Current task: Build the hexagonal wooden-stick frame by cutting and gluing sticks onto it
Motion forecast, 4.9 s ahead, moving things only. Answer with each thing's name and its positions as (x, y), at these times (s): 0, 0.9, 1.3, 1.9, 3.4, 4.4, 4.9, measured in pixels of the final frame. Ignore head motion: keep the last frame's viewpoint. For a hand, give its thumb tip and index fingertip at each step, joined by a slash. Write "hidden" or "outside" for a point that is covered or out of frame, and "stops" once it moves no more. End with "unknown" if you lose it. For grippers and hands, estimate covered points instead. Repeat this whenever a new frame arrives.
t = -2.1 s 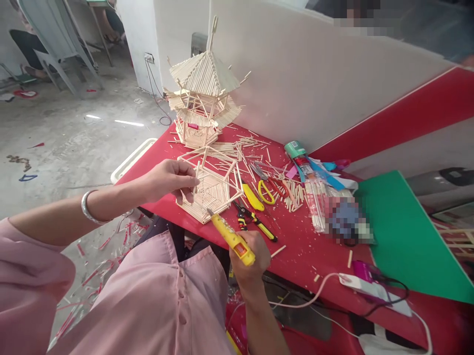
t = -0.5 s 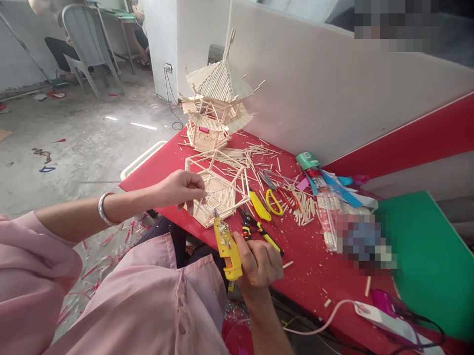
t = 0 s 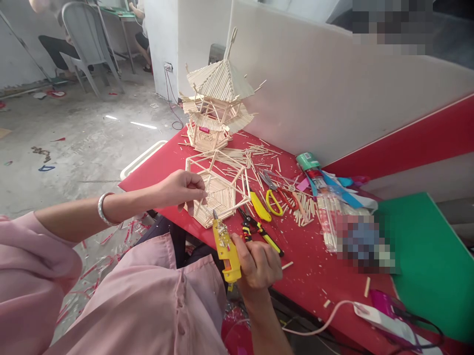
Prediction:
yellow hot glue gun: (227, 251) (215, 244) (215, 246) (221, 245) (250, 171) stops
left hand: (208, 198)/(204, 197) (201, 187)/(196, 188) (200, 185)/(195, 185) (199, 181)/(194, 183) (209, 193)/(204, 192) stops
right hand: (235, 242)/(233, 235) (223, 236)/(222, 228) (222, 237)/(221, 229) (224, 239)/(226, 227) (251, 182)/(259, 177) stops

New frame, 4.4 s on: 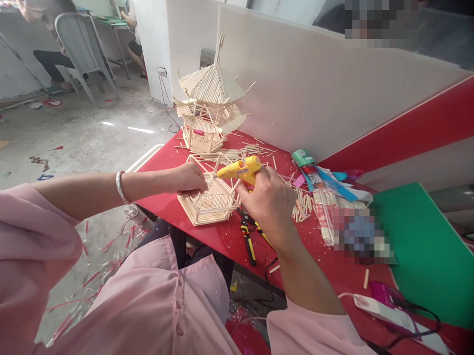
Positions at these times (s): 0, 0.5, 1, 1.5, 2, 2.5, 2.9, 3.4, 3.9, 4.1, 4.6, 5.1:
yellow hot glue gun: (243, 171) (241, 170) (241, 171) (243, 171) (246, 173) (252, 189) (241, 202) (233, 205) (234, 207) stops
right hand: (246, 181)/(252, 177) (247, 182)/(251, 178) (246, 182)/(250, 179) (248, 182)/(252, 178) (250, 184)/(255, 179) (253, 199)/(260, 194) (245, 211)/(251, 209) (237, 214)/(242, 204) (238, 215)/(243, 205) (239, 216)/(246, 208) stops

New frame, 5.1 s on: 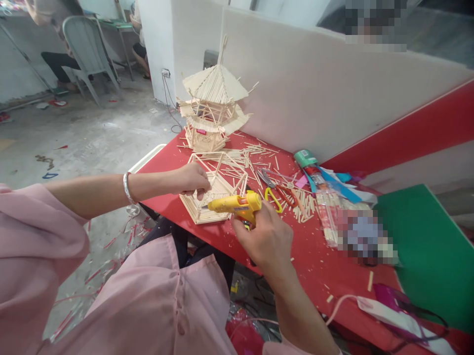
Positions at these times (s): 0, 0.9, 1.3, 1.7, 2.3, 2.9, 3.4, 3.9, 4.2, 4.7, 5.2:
yellow hot glue gun: (239, 204) (243, 205) (249, 211) (313, 248) (321, 254) stops
clear plastic ruler: hidden hidden hidden hidden hidden (266, 171) (217, 156) (220, 161) (220, 164) stops
left hand: (208, 191)/(203, 195) (208, 190)/(203, 194) (215, 187)/(204, 192) (196, 163)/(187, 170) (164, 149)/(162, 154) (195, 137)/(198, 145) (193, 137)/(197, 148) (194, 144)/(194, 149) (194, 146)/(194, 153) (189, 147)/(199, 148) (188, 146)/(197, 150)
right hand: (240, 213)/(248, 209) (243, 214)/(250, 207) (233, 225)/(248, 225) (300, 249)/(296, 251) (286, 233)/(293, 226) (276, 201)/(274, 195) (233, 179)/(237, 164) (238, 178)/(250, 168) (244, 185)/(254, 177) stops

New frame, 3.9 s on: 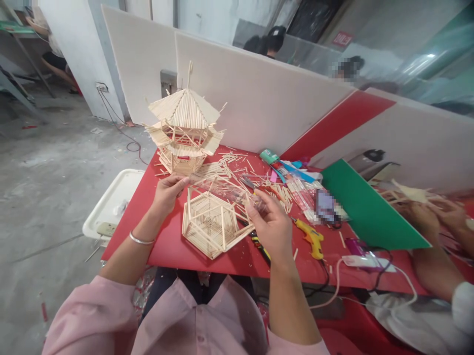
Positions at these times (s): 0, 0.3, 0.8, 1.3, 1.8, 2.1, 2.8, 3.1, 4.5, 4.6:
clear plastic ruler: (224, 191) (224, 194) (224, 193) (223, 196) (221, 196) (222, 197) (221, 197) (221, 197) (263, 215) (263, 217)
left hand: (190, 179)/(189, 183) (191, 181)/(191, 188) (185, 184)/(195, 181) (183, 182)/(194, 184) (182, 182)/(193, 184) (183, 182)/(193, 185) (182, 182)/(192, 185) (183, 182)/(192, 187) (229, 196)/(223, 202) (229, 197)/(223, 203)
right hand: (249, 204)/(253, 190) (256, 209)/(258, 197) (258, 208)/(259, 198) (256, 207)/(258, 198) (256, 209)/(256, 200) (256, 210)/(256, 202) (255, 209)/(256, 202) (256, 210)/(256, 202) (303, 232)/(297, 224) (302, 232)/(296, 225)

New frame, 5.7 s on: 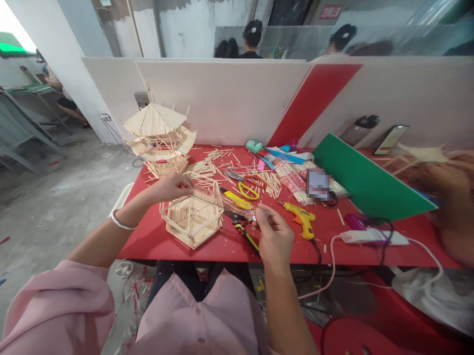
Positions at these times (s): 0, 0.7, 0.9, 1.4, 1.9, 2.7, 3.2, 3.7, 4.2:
clear plastic ruler: (224, 204) (223, 202) (228, 195) (249, 182) (245, 179) hidden hidden hidden hidden
left hand: (192, 192)/(190, 197) (192, 191)/(190, 196) (195, 182)/(195, 183) (141, 167)/(144, 170) (165, 189)/(167, 195) (156, 192)/(169, 203) (152, 191)/(162, 192) (144, 195)/(165, 202) (152, 200)/(165, 207)
right hand: (258, 209)/(258, 205) (256, 210)/(257, 206) (268, 206)/(267, 203) (263, 181)/(265, 184) (251, 188)/(259, 178) (212, 234)/(210, 225) (216, 234)/(216, 222) (219, 235)/(221, 221) (238, 195)/(235, 194)

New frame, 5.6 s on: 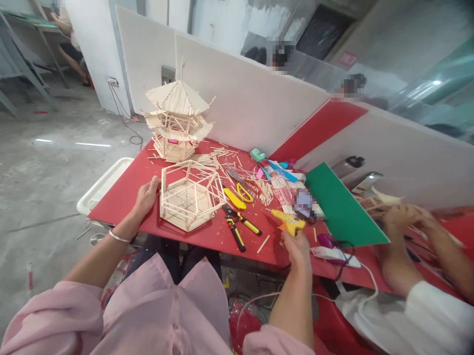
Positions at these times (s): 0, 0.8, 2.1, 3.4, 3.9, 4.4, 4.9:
yellow hot glue gun: (289, 223) (234, 184) (262, 202) (275, 214) (276, 210) (262, 208) (260, 208)
hexagonal wooden-stick frame: (190, 195) (191, 195) (193, 192) (194, 189) (188, 199) (188, 219) (191, 217)
left hand: (157, 175)/(166, 187) (156, 176)/(168, 185) (165, 186)/(165, 190) (178, 178)/(174, 178) (183, 176)/(168, 177) (181, 193)/(160, 186) (168, 172)/(159, 171)
right hand: (283, 227)/(284, 225) (237, 197)/(238, 189) (261, 214)/(257, 218) (271, 225)/(267, 226) (265, 217)/(272, 211) (255, 212)/(266, 206) (256, 215)/(266, 208)

